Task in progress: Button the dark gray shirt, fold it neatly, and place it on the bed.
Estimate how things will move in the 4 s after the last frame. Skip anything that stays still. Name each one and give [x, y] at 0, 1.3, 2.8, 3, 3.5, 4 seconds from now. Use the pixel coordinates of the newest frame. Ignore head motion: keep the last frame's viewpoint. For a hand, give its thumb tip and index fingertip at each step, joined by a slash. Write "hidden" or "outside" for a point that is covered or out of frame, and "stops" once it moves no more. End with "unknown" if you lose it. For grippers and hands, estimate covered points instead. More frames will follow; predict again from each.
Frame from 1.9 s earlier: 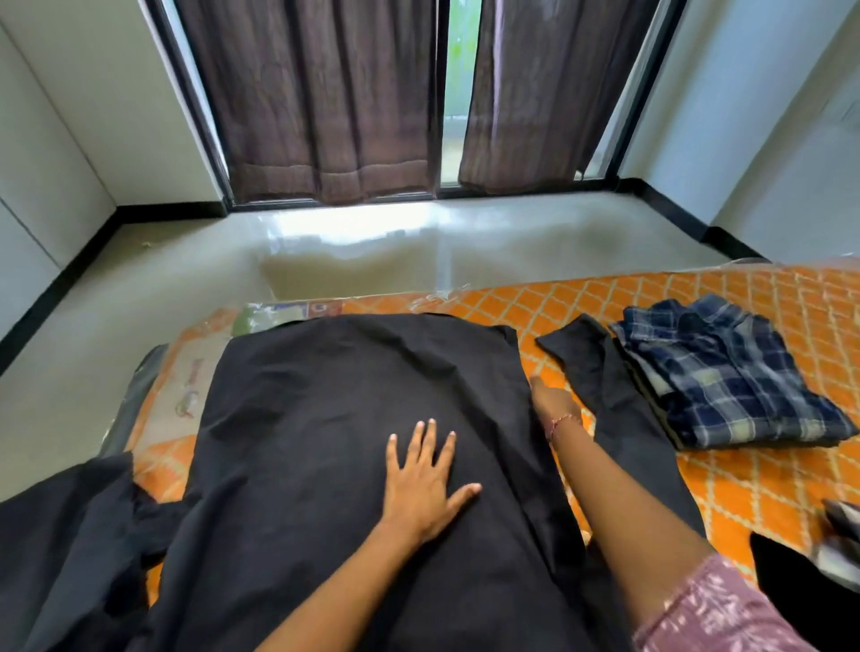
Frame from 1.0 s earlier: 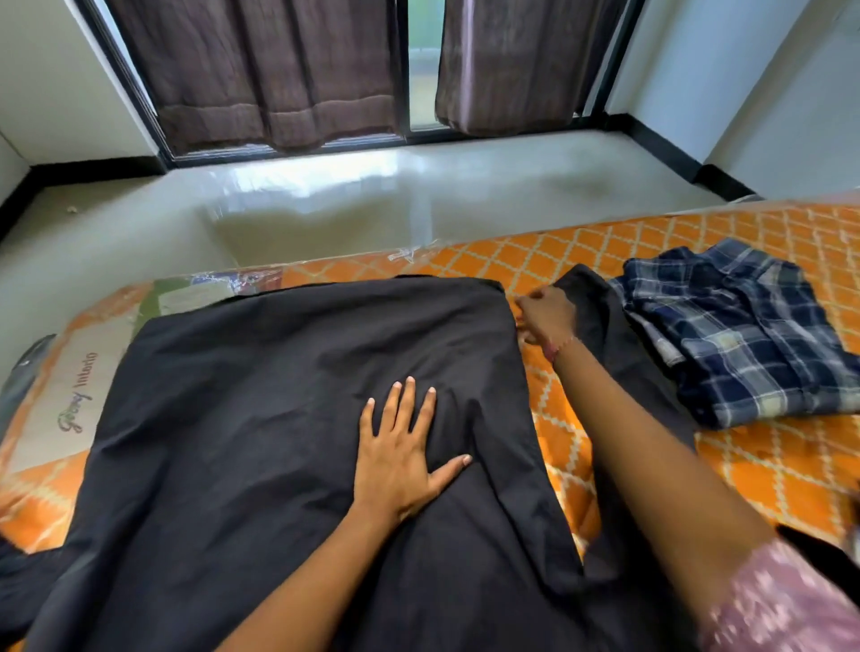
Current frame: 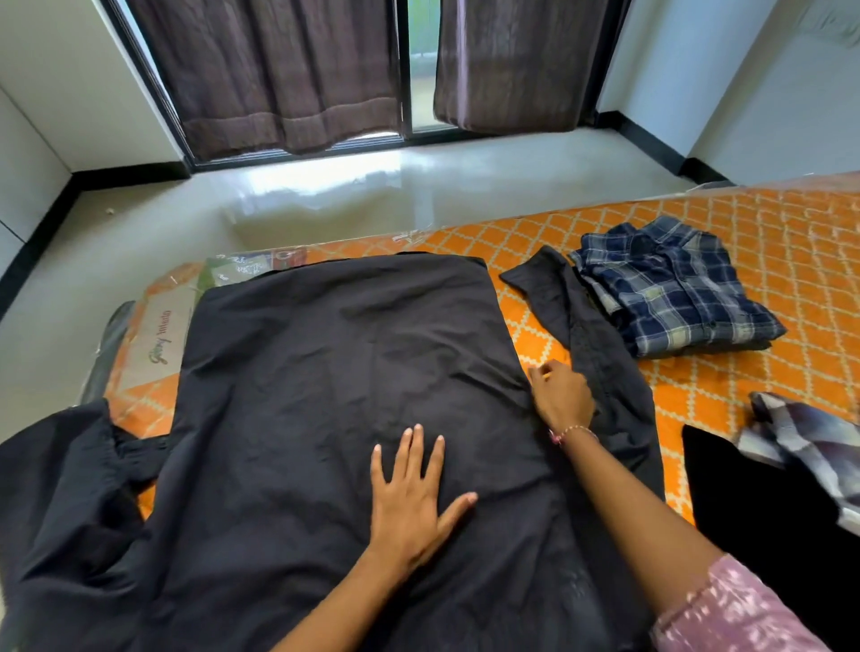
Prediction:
dark gray shirt: [370, 470] [364, 413] [362, 502] [365, 508] [385, 537] [395, 548]
left hand: [474, 495]/[438, 459] [183, 311]/[170, 308] [315, 644]/[309, 610] outside/[250, 573] outside outside
right hand: [532, 367]/[541, 383] [247, 351]/[261, 310] [416, 433]/[378, 417] [348, 494]/[355, 483] [412, 525]/[401, 504] [438, 516]/[418, 505]

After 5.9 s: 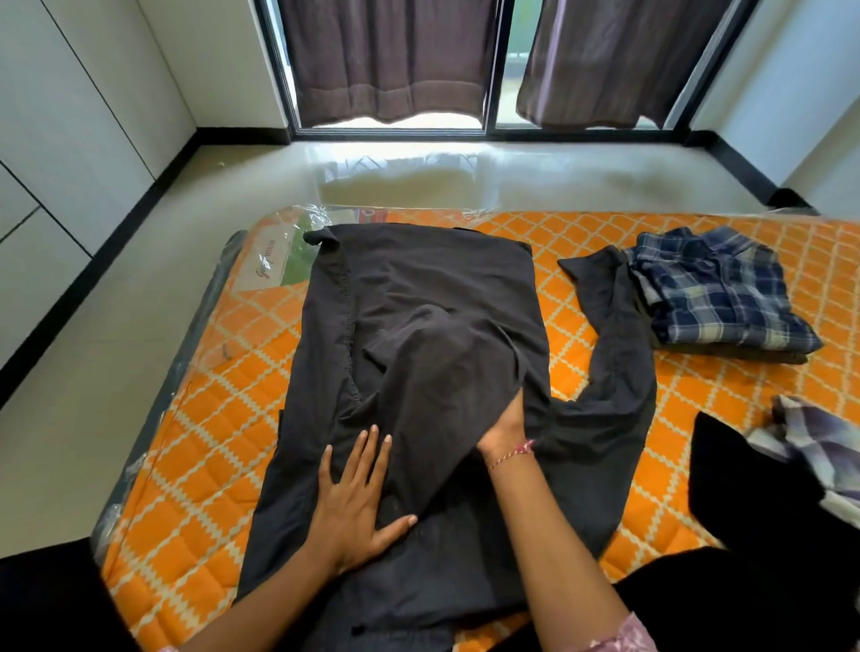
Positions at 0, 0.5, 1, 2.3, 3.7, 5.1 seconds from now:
dark gray shirt: [423, 410] [433, 412] [446, 393] [446, 405] [430, 335] [437, 344]
left hand: [413, 515]/[381, 445] [414, 516]/[391, 448] [533, 435]/[526, 396] [467, 408]/[448, 373] [335, 249]/[339, 266] [348, 273]/[342, 271]

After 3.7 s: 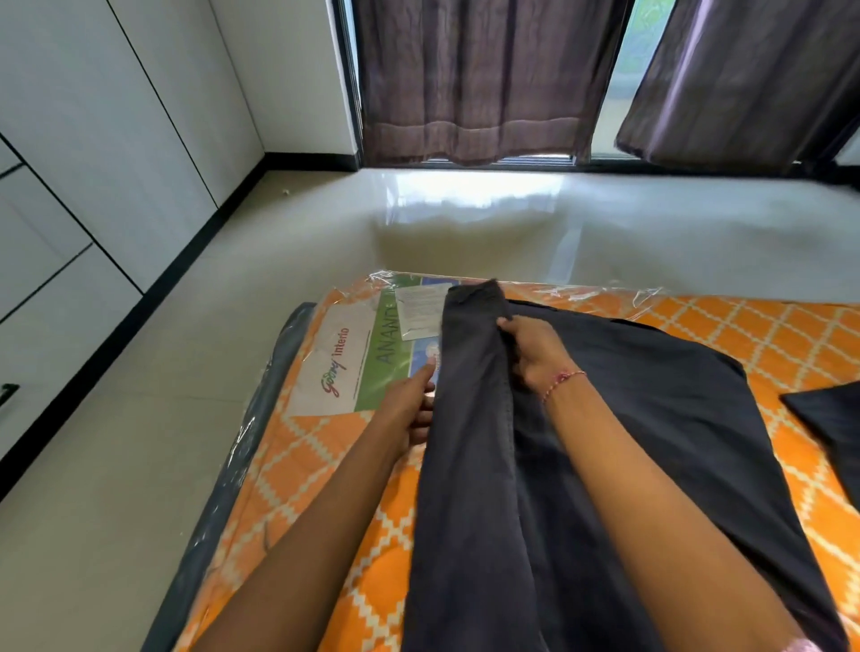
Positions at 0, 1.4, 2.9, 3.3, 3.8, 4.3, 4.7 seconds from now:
dark gray shirt: [591, 531] [614, 566] outside outside outside outside outside
left hand: [438, 362]/[442, 388] [453, 397]/[442, 389] outside outside outside outside/[827, 634] [580, 395]/[670, 391]
right hand: [494, 325]/[488, 324] [588, 441]/[581, 468] outside outside outside outside [605, 388]/[644, 346]

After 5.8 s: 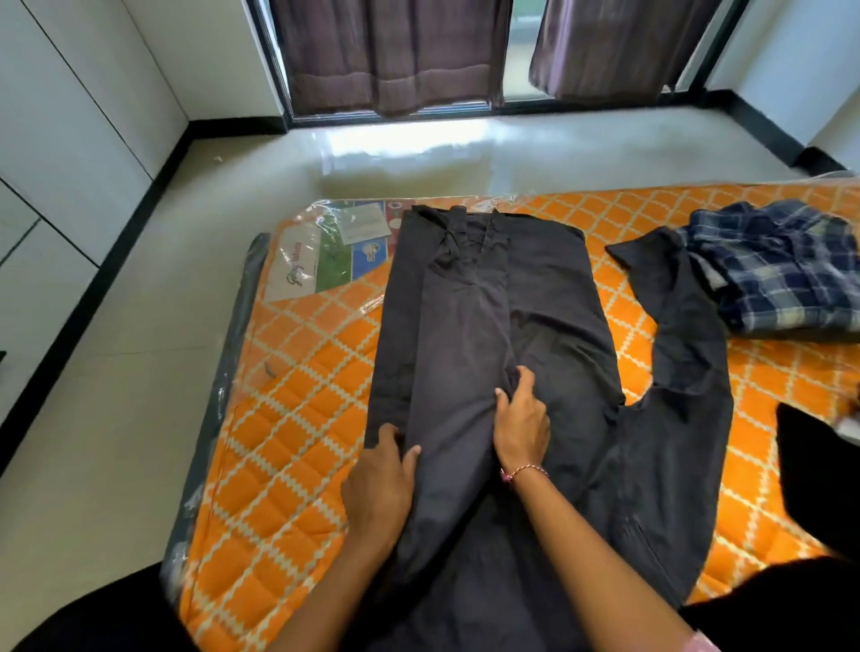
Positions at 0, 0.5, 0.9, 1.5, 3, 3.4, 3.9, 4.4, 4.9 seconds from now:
dark gray shirt: [504, 417] [497, 431] [502, 440] [501, 434] [497, 427] [494, 416] [491, 408] [489, 387] [482, 398]
left hand: [416, 439]/[395, 430] [429, 562]/[405, 568] [405, 512]/[393, 477] [575, 527]/[568, 468] [497, 377]/[475, 359] [377, 359]/[408, 356] [365, 331]/[378, 325] [323, 304]/[345, 304] [317, 351]/[334, 345]
right hand: [501, 390]/[523, 370] [424, 460]/[442, 410] [413, 463]/[424, 415] [658, 424]/[702, 413] [505, 442]/[492, 443] [487, 387]/[497, 361] [439, 330]/[431, 334] [367, 306]/[373, 320] [398, 387]/[420, 343]

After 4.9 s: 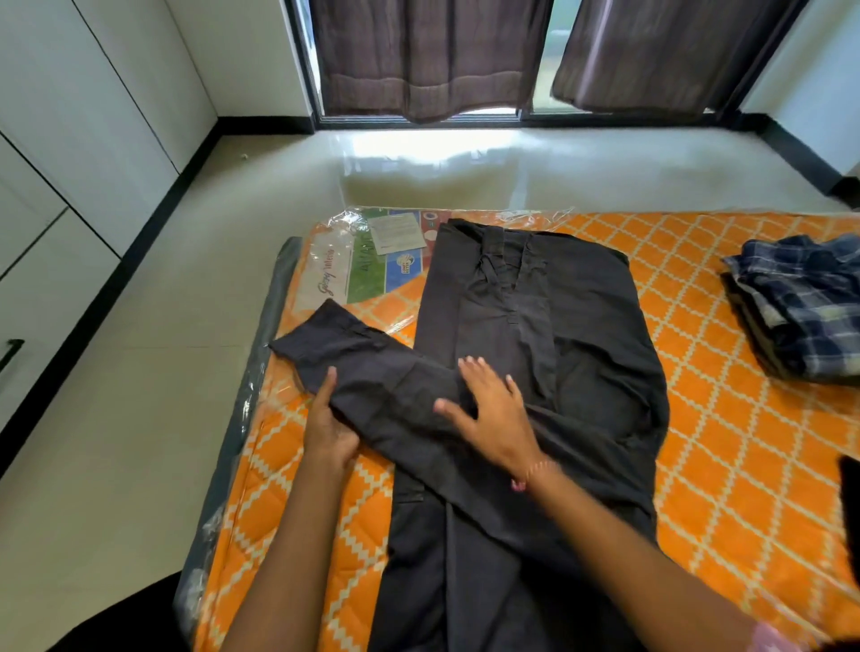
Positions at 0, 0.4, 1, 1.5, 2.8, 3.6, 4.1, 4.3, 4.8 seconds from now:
dark gray shirt: [524, 430] [519, 466] [513, 502] [498, 499] [506, 401] [488, 389] [493, 408] [498, 429] [483, 451]
left hand: [351, 367]/[368, 362] [350, 378]/[350, 369] [289, 417]/[310, 395] [305, 490]/[224, 517] [585, 299]/[590, 294] [483, 283]/[484, 277] [522, 417]/[498, 410] [504, 445]/[490, 437] [445, 473]/[424, 462]
right hand: [437, 413]/[459, 365] [515, 563]/[529, 465] [513, 586]/[490, 503] [480, 606]/[463, 537] [585, 295]/[592, 270] [478, 301]/[489, 271] [522, 347]/[526, 320] [521, 378]/[531, 338] [475, 487]/[485, 427]

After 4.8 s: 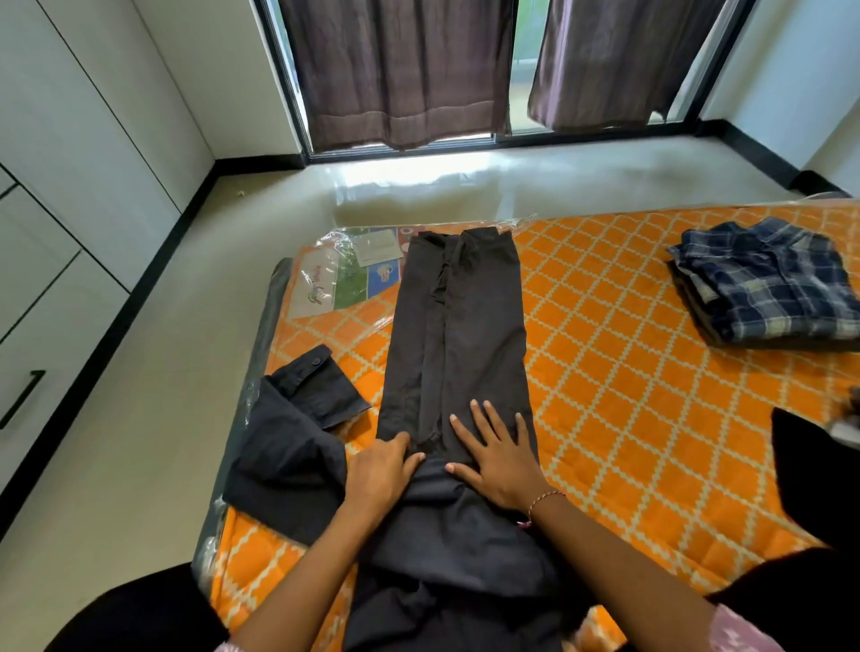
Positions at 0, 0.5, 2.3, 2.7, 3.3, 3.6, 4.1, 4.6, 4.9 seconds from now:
dark gray shirt: [454, 423] [455, 456] [437, 448] [419, 443] [456, 378] [465, 379] [462, 391] [457, 420] [457, 440]
left hand: [421, 444]/[404, 438] [443, 471]/[435, 421] unknown
right hand: [448, 453]/[456, 403] [476, 530]/[503, 468] [287, 440]/[270, 406] [292, 264]/[271, 258] [484, 208]/[464, 205] [482, 281]/[476, 273] [487, 313]/[497, 314] [505, 465]/[529, 446] [452, 495]/[482, 434]

